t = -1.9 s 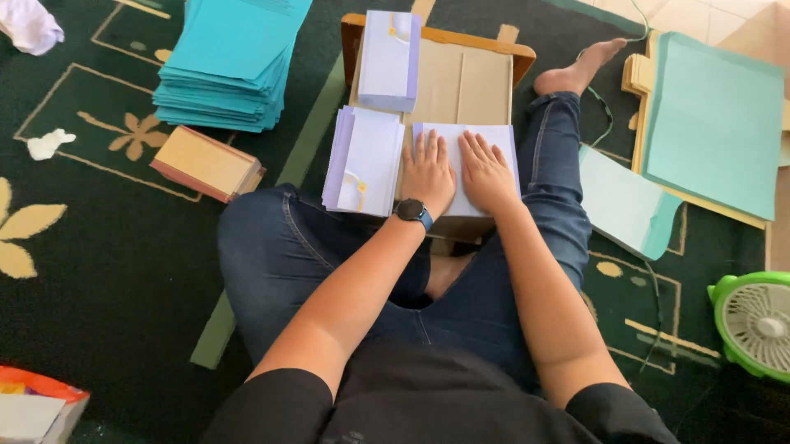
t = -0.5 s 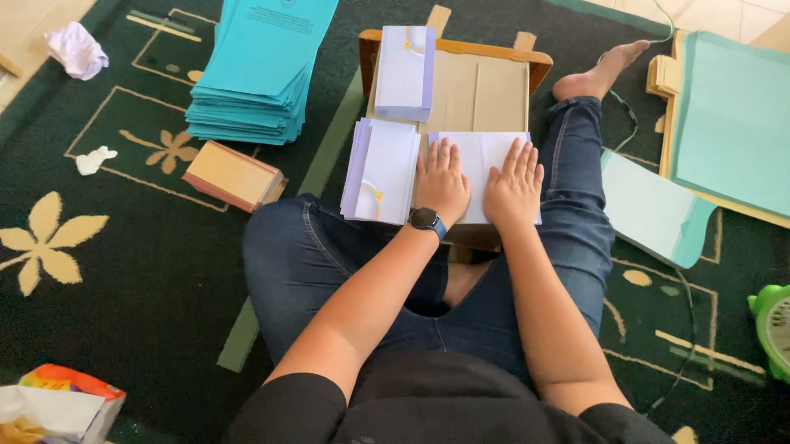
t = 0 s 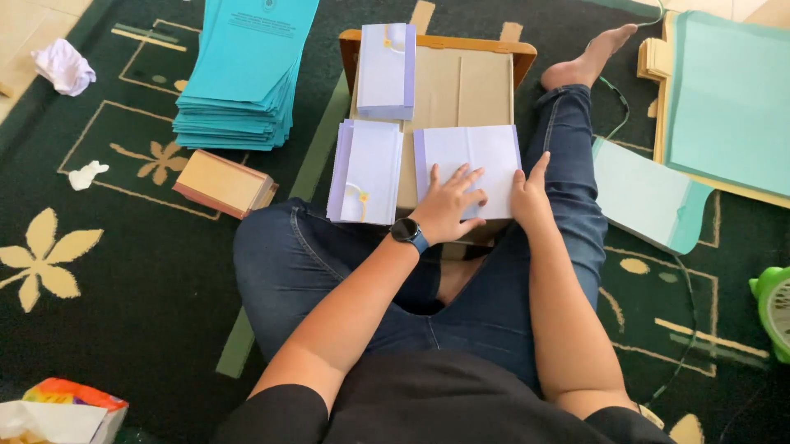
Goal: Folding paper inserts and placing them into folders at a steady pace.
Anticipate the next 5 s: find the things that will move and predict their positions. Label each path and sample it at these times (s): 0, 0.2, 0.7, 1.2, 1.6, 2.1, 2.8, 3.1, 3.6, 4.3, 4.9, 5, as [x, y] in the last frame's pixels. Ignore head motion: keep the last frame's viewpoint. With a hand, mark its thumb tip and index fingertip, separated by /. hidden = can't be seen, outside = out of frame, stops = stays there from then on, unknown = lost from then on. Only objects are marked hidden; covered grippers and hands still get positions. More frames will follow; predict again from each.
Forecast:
lavender paper insert: [467, 171] [468, 172] [470, 172] [440, 145] [372, 169] stops
lavender paper insert: hidden hidden hidden [476, 171] [476, 171] [471, 169] [469, 165] [459, 163] [460, 163] [468, 165] [471, 172] [471, 171]
left hand: [485, 223]/[482, 204] [477, 208]/[487, 192] [474, 223]/[489, 205] [438, 192]/[458, 168] [411, 219]/[405, 186] [483, 195]/[477, 162] [470, 159]/[476, 158] [445, 156]/[455, 153] [457, 154]/[462, 153] [440, 174]/[438, 125] [454, 173]/[446, 144] [453, 174]/[445, 143]
right hand: [522, 170]/[548, 153] [521, 170]/[540, 157] [522, 170]/[538, 158] [523, 169]/[536, 159] [522, 168]/[519, 171] [518, 172]/[524, 171] [489, 168]/[478, 163] [472, 183]/[467, 174] [468, 182]/[470, 162] [472, 197]/[462, 172] [459, 163]/[463, 137] [461, 175]/[465, 148]

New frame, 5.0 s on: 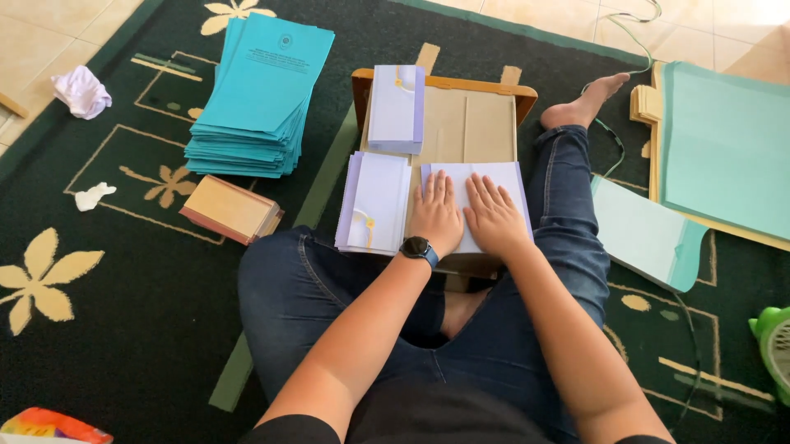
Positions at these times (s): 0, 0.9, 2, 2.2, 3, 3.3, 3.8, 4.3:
lavender paper insert: [474, 206] [473, 205] [471, 207] [471, 205] [381, 200] stops
left hand: [456, 208]/[449, 179] [453, 207]/[444, 178] [496, 268]/[493, 223] [491, 255]/[489, 241] [419, 252]/[415, 226] [488, 221]/[488, 195] [485, 221]/[481, 191] [463, 199]/[472, 187]
right hand: [464, 210]/[468, 184] [462, 205]/[468, 178] [513, 203]/[536, 190] [514, 202]/[535, 189] [516, 202]/[529, 195] [513, 204]/[529, 196] [513, 207]/[521, 189] [472, 220]/[471, 201]

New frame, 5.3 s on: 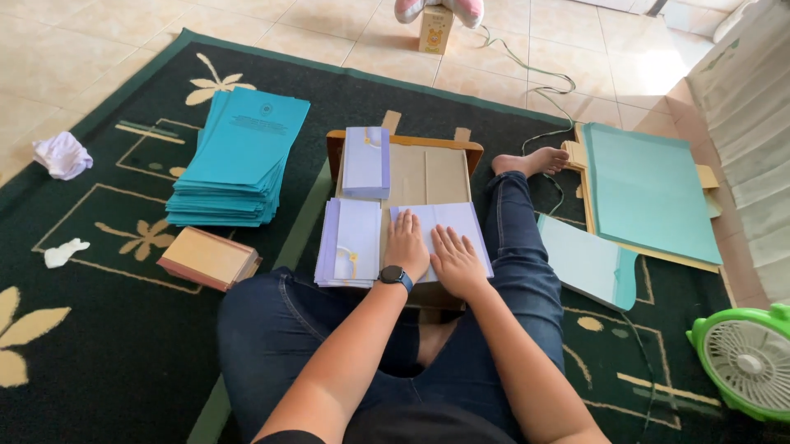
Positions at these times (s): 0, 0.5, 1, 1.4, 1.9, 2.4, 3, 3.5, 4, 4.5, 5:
lavender paper insert: [437, 242] [437, 245] [435, 247] [435, 243] [432, 242] [433, 239] [384, 207] [352, 238] stops
left hand: [416, 239]/[415, 217] [414, 238]/[414, 219] [417, 241]/[414, 220] [416, 239]/[415, 218] [438, 251]/[430, 225] [455, 275]/[448, 246] [379, 241]/[401, 213] [407, 250]/[398, 234] [452, 257]/[445, 228] [448, 249]/[446, 231] [428, 239]/[432, 216]
right hand: [429, 254]/[432, 233] [420, 233]/[425, 211] [421, 233]/[426, 212] [427, 249]/[431, 226] [460, 234]/[464, 216] [463, 233]/[467, 214] [465, 234]/[468, 216] [463, 235]/[469, 215] [469, 240]/[489, 229] [474, 224]/[455, 223] [450, 252]/[437, 239]

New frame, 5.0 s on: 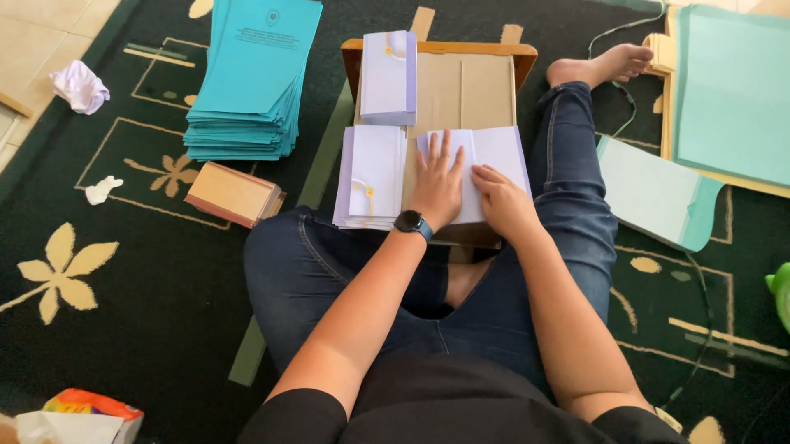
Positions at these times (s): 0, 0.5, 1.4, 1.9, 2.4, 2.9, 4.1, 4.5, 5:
lavender paper insert: [469, 175] [470, 175] [471, 176] [470, 176] [471, 174] [376, 174] stops
left hand: [458, 176]/[463, 149] [454, 179]/[447, 150] [453, 179]/[446, 151] [467, 194]/[468, 168] [482, 207]/[487, 193] [383, 209]/[400, 184] [484, 190]/[477, 163] [471, 165]/[477, 164] [456, 179]/[453, 152]
right hand: [483, 191]/[469, 175] [479, 191]/[467, 163] [462, 147]/[465, 122] [487, 182]/[502, 151] [512, 177]/[537, 157] [515, 175]/[529, 159] [511, 178]/[519, 155] [484, 180]/[473, 173] [488, 205]/[468, 186]

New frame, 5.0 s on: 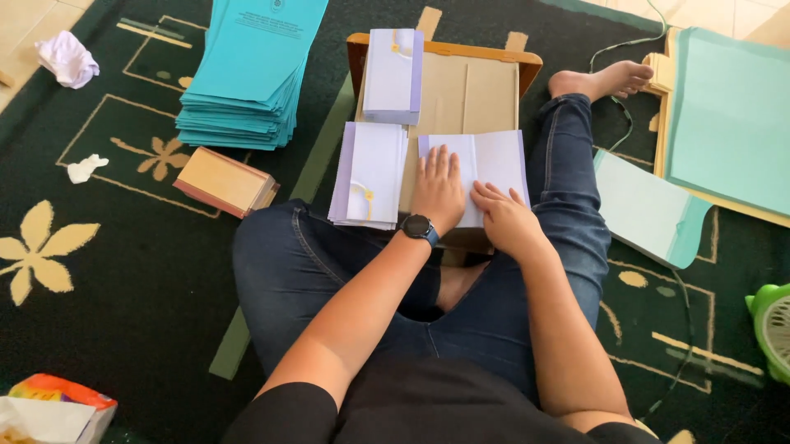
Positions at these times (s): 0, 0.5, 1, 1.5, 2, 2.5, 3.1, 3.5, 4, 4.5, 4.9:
lavender paper insert: [469, 180] [473, 181] [474, 181] [472, 182] [472, 181] [455, 174] [372, 165] hidden hidden hidden hidden
thin stack of folded lavender inserts: [369, 175] [369, 175] [369, 175] [369, 175] [369, 175] [369, 175] [374, 171] [392, 153] [479, 159] [453, 145] [475, 169]
left hand: [457, 183]/[456, 155] [456, 184]/[451, 154] [458, 185]/[452, 155] [486, 242]/[491, 202] [478, 237]/[485, 216] [463, 213]/[475, 193] [348, 163]/[349, 165] [373, 179]/[361, 164] [480, 171]/[440, 122] [432, 150]/[419, 128] [446, 164]/[430, 137]
right hand: [487, 212]/[468, 191] [478, 199]/[469, 173] [460, 180]/[473, 153] [510, 189]/[535, 170] [510, 187]/[532, 170] [489, 172]/[476, 180] [382, 190]/[411, 150] [374, 181]/[413, 149] [487, 183]/[508, 137] [497, 171]/[503, 159] [515, 172]/[518, 152]

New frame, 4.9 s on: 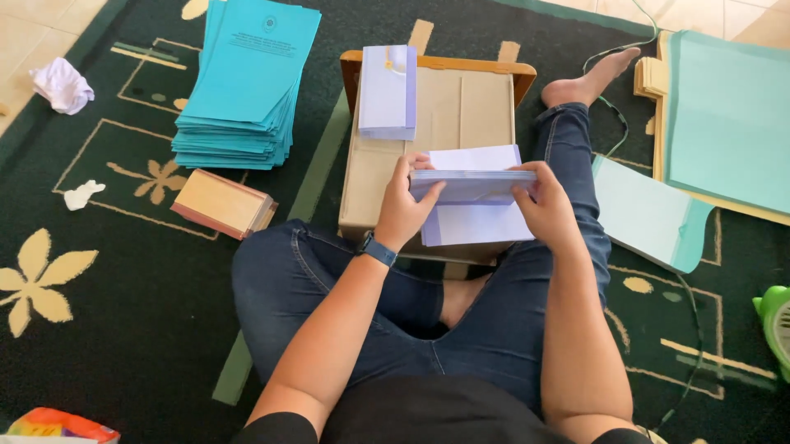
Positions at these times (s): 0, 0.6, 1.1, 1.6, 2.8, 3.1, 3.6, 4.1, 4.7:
thin stack of folded lavender inserts: [473, 186] [476, 187] [483, 185] [485, 169] [393, 88] [391, 84] [472, 117] [484, 170] [485, 167]
thick stack of folded lavender inserts: [388, 91] [388, 91] [388, 91] [388, 91] [388, 91] [384, 91] [459, 101] [484, 152] [484, 148]
left hand: [444, 185]/[426, 159] [440, 189]/[431, 178] [445, 189]/[442, 175] [463, 182]/[457, 177] [375, 106]/[359, 100] [379, 103]/[363, 99] [437, 135]/[417, 101] [465, 182]/[452, 126] [461, 186]/[453, 154]
right hand: [513, 189]/[515, 170] [508, 196]/[517, 178] [516, 187]/[517, 179] [491, 190]/[493, 166] [394, 99]/[427, 86] [387, 75]/[417, 84] [455, 142]/[476, 106] [484, 183]/[508, 138] [485, 169]/[496, 127]

